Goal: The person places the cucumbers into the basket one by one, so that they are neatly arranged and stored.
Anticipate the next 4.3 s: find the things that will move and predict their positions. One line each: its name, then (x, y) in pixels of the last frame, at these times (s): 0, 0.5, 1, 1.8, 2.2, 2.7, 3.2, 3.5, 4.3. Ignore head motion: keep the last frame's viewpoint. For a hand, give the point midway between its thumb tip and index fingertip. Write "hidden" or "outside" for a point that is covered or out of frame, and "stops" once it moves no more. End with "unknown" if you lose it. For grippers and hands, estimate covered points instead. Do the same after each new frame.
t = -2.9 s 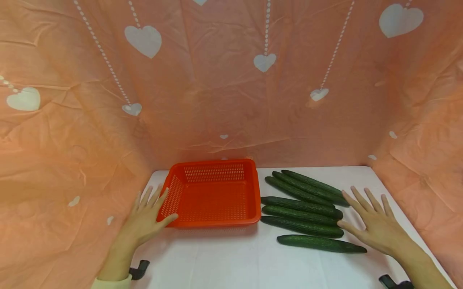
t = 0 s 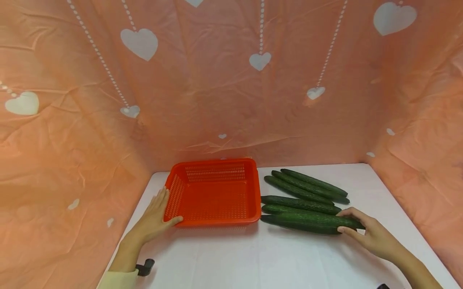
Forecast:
green cucumber: (320, 220) (292, 194) (258, 186) (215, 195) (207, 201) (203, 206) (210, 209) stops
right hand: (333, 223) (309, 200) (275, 190) (229, 195) (218, 200) (211, 206) (216, 202) (224, 198) (281, 207)

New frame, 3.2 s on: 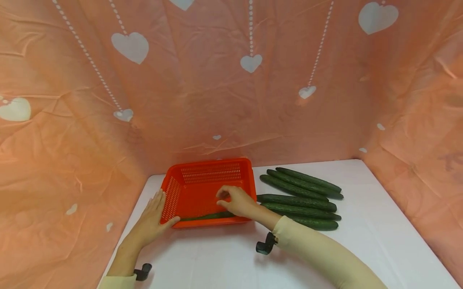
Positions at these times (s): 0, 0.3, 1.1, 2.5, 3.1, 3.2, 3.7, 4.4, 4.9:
green cucumber: (300, 222) (300, 222) (300, 222) (298, 222) (299, 223) (299, 224) (300, 220) (304, 210) (298, 190)
right hand: (214, 202) (221, 197) (277, 203) (320, 225) (318, 230) (319, 230) (320, 222) (327, 210) (321, 195)

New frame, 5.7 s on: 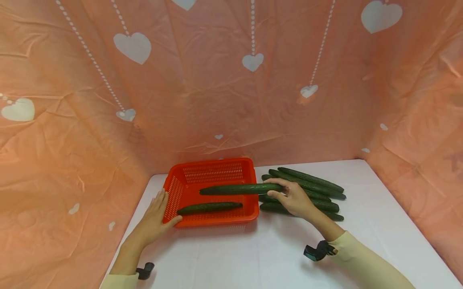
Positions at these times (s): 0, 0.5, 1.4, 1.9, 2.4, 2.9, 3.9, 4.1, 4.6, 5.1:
green cucumber: (242, 189) (217, 199) (209, 206) (209, 214) (212, 216) stops
green cucumber: (288, 210) (288, 210) (288, 210) (288, 210) (288, 210) (288, 210) (288, 210) (302, 209) (302, 210) (303, 217)
right hand: (263, 190) (235, 196) (217, 203) (218, 202) (242, 196) (276, 201) (320, 213) (321, 215) (321, 218) (320, 226)

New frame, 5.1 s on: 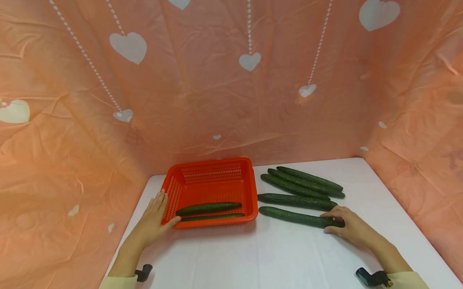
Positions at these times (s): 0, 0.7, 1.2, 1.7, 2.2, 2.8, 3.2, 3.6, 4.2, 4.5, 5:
green cucumber: (301, 218) (300, 212) (305, 199) (295, 185) (262, 184) (229, 184) (217, 186) (209, 189) (207, 191) (213, 192) (213, 192)
right hand: (319, 225) (318, 213) (323, 202) (313, 189) (281, 184) (244, 182) (231, 183) (222, 186) (217, 188) (217, 188) (232, 179)

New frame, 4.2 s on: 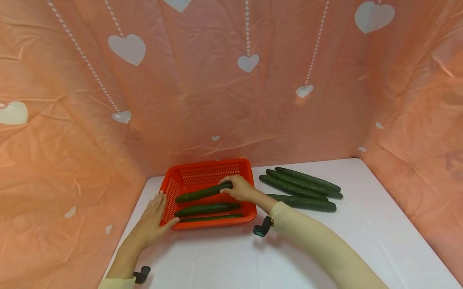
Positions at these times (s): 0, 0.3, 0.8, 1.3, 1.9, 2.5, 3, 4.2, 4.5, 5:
green cucumber: (297, 201) (297, 201) (297, 201) (297, 201) (297, 201) (297, 201) (296, 201) (301, 194) (302, 180) (277, 177)
right hand: (216, 189) (216, 189) (231, 180) (262, 184) (297, 191) (315, 201) (317, 208) (321, 197) (322, 188) (296, 182)

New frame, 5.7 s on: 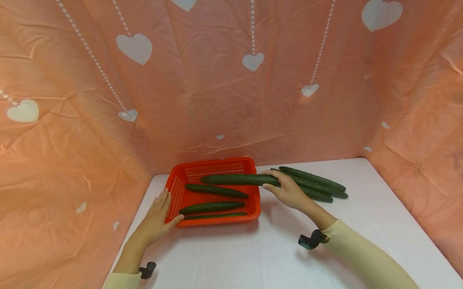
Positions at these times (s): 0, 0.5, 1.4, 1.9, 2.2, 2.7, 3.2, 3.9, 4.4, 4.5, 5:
green cucumber: (242, 180) (222, 182) (212, 189) (217, 196) stops
green cucumber: (311, 193) (311, 193) (311, 193) (311, 193) (311, 193) (311, 193) (311, 193) (311, 193) (297, 185) (296, 185) (291, 188)
right hand: (258, 180) (238, 182) (222, 185) (222, 185) (227, 179) (253, 177) (284, 184) (308, 190) (306, 194) (306, 195) (303, 199)

